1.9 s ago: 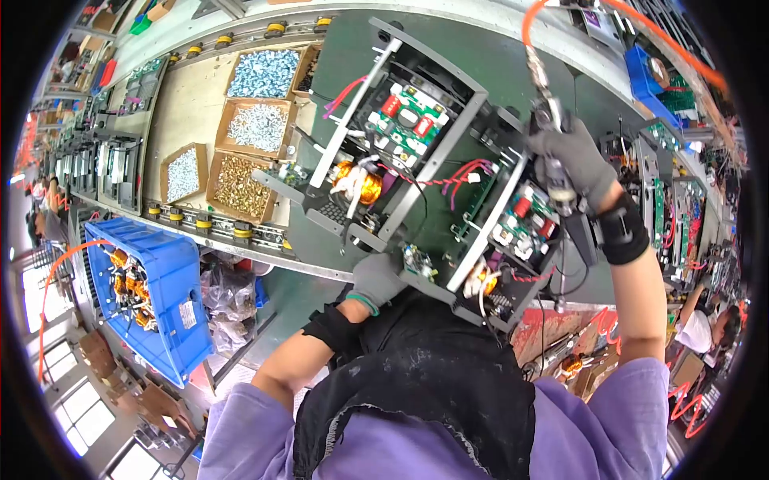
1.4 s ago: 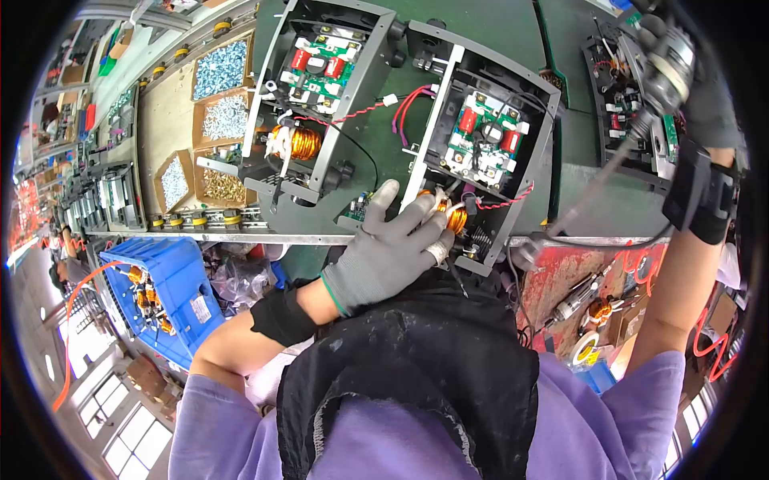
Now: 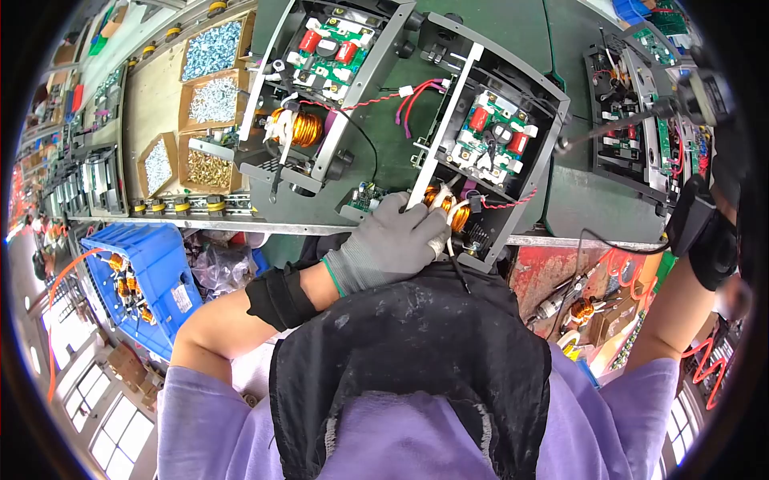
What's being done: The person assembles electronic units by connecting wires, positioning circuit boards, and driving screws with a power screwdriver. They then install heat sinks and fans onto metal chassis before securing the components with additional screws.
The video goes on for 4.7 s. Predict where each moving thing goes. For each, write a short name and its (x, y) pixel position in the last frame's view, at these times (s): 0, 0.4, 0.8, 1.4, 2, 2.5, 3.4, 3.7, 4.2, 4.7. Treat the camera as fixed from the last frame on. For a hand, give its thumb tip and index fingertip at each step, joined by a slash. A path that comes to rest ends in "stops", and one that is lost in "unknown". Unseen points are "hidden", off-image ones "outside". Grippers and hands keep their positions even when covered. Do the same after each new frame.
pneumatic driver with long socket shaft: (703, 96) (653, 116) (624, 71) (583, 71) (584, 92) (582, 103) (604, 79) hidden hidden hidden
left hand: (428, 242)/(439, 228) (429, 244)/(436, 229) (431, 240)/(429, 231) (431, 239)/(432, 229) (429, 240)/(437, 228) (430, 238)/(438, 226) (425, 245)/(433, 229) (341, 251)/(361, 226) (169, 183)/(163, 162) (226, 112)/(222, 102)

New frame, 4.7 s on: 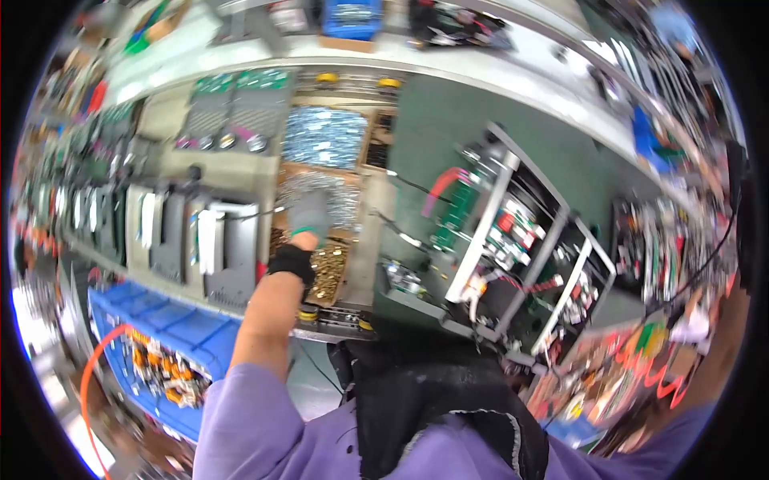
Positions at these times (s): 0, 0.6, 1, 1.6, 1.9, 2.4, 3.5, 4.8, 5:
pneumatic screwdriver with red-collared bit: (582, 373) (582, 373) (564, 381) (593, 373) (594, 371) (597, 369) (580, 343) (583, 335) (585, 336)
left hand: (328, 214)/(321, 199) (298, 196)/(300, 196) (450, 297)/(446, 301) (600, 355)/(597, 349) (594, 358)/(597, 337) (582, 366)/(602, 347) (564, 332)/(572, 325) (573, 333)/(581, 327) (578, 338)/(581, 331)

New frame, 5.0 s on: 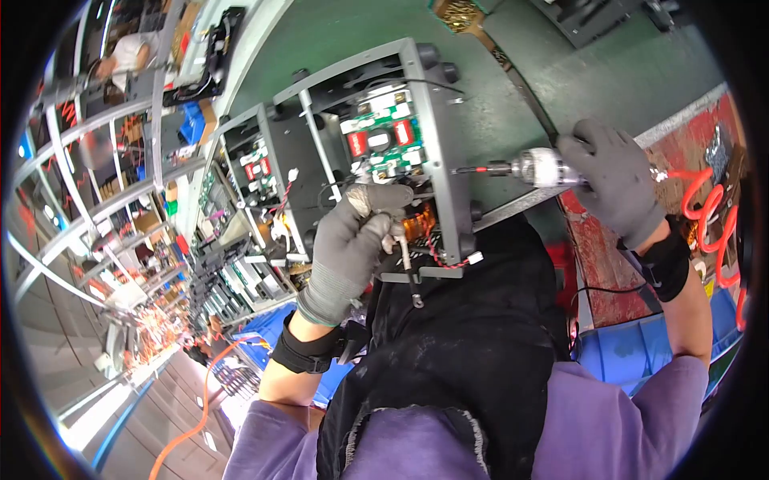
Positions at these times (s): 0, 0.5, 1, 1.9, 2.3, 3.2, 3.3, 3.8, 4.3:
open electronic unit with copper coil: (264, 180) (264, 180) (264, 180) (272, 184) (275, 189) (294, 190) stops
pneumatic screwdriver with red-collared bit: (547, 168) (401, 287) (323, 306) (361, 289) (373, 259) (385, 263) (385, 263) (375, 260) (366, 253)
left hand: (386, 216)/(398, 197) (304, 288)/(291, 228) (275, 289)/(263, 250) (318, 264)/(294, 248) (299, 270)/(283, 262) (291, 235)/(295, 225) (291, 233)/(296, 226) (288, 230)/(288, 223) (290, 234)/(289, 224)
right hand: (585, 174)/(571, 145) (445, 309)/(405, 273) (355, 325)/(310, 299) (362, 322)/(362, 286) (362, 294)/(377, 251) (404, 285)/(402, 259) (405, 284)/(402, 259) (398, 280)/(394, 256) (394, 264)/(383, 244)

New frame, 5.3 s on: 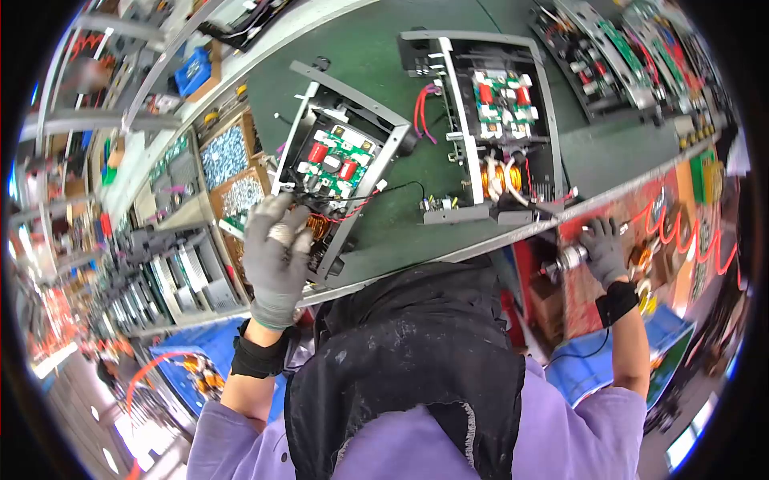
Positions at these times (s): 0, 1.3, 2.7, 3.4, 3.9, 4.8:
open electronic unit with copper coil: (502, 130) (492, 115) (570, 240) (541, 127) (522, 137) (529, 94)
open electronic unit with copper coil: (336, 168) (308, 170) (295, 191) (297, 182) (315, 185) (338, 164)
pneumatic screwdriver with red-collared bit: (574, 254) hidden hidden (602, 240) hidden hidden
left hand: (301, 232)/(299, 210) (254, 219)/(254, 220) (230, 216)/(224, 193) (247, 214)/(230, 189) (251, 217)/(245, 207) (245, 133)/(262, 122)
right hand: (589, 250)/(584, 239) (513, 45)/(506, 38) (538, 299)/(541, 290) (549, 208)/(565, 213) (504, 216)/(510, 203) (455, 168)/(451, 173)

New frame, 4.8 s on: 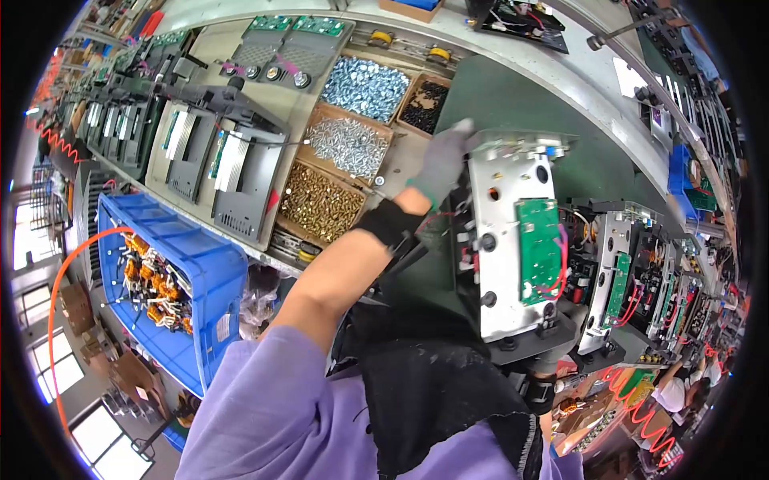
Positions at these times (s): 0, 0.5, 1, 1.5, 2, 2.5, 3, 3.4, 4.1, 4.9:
open electronic unit with copper coil: (519, 246) (514, 241) (568, 251) (626, 299) hidden hidden hidden hidden hidden hidden
L-shaped chassis base with fan and heat sink: (244, 174) (244, 174) (244, 174) (244, 174) (244, 160) (357, 197) (531, 256) (574, 319) (577, 333) (572, 322)
L-shaped chassis base with fan and heat sink: (190, 146) (190, 146) (190, 146) (190, 146) (190, 146) (190, 146) (427, 204) (485, 233) (460, 242) (517, 255)
green work pallet: (505, 198) (505, 198) (541, 218) (599, 258) (647, 257) stops
beige work pallet: (240, 108) (240, 108) (240, 108) (240, 108) (224, 135) (312, 158) (514, 209) stops
left hand: (464, 125)/(476, 129) (460, 179)/(462, 150) (505, 185)/(499, 162) (409, 217)/(392, 195) (277, 226)/(258, 196) (375, 275)/(364, 243) (419, 221)/(397, 200) (487, 242)/(468, 228) (472, 231)/(463, 217) (498, 298)/(516, 276)
right hand: (565, 309)/(561, 310) (574, 333)/(584, 316) (538, 340)/(545, 319) (610, 342)/(617, 327) (568, 324)/(565, 312) (497, 282)/(496, 257) (584, 221)/(587, 212) (622, 284)/(628, 281) (603, 332)/(620, 316) (532, 363)/(538, 340)

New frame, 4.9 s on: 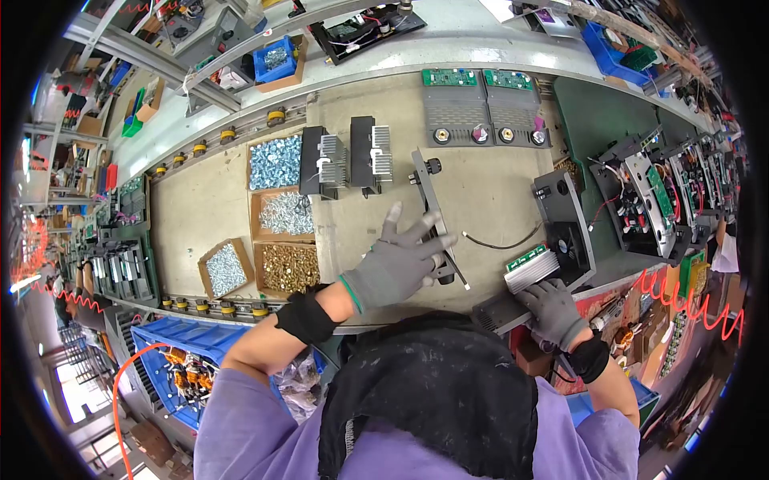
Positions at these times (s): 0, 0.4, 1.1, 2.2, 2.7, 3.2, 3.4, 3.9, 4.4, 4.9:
L-shaped chassis base with fan and heat sink: (543, 262) (550, 257) (546, 227) (553, 230) (556, 183) stops
L-shaped chassis base with fan and heat sink: (423, 234) (414, 249) (403, 233) (418, 241) stops
vented front panel with green circuit board: (514, 108) (514, 108) (519, 101) (493, 145) (471, 182) (459, 167) (459, 163) (468, 204) stops
vented front panel with green circuit board: (455, 108) (455, 108) (455, 108) (455, 108) (455, 108) (455, 108) (450, 101) (498, 82) (253, 319) (256, 342)
left hand: (431, 278)/(436, 252) (410, 122)/(408, 90) (468, 254)/(469, 225) (490, 217)/(494, 207) (497, 236)/(498, 227) (490, 222)/(510, 189) (489, 227)/(510, 188) (460, 149)/(451, 134) (256, 335)/(266, 315) (253, 348)/(257, 342)
right hand: (528, 320)/(520, 296) (533, 307)/(528, 300) (511, 139)/(509, 131) (558, 265)/(553, 257) (570, 200)/(561, 197) (531, 176)/(522, 158) (467, 136)/(464, 121) (566, 79)/(561, 90) (304, 196)/(311, 191) (283, 297)/(273, 259)

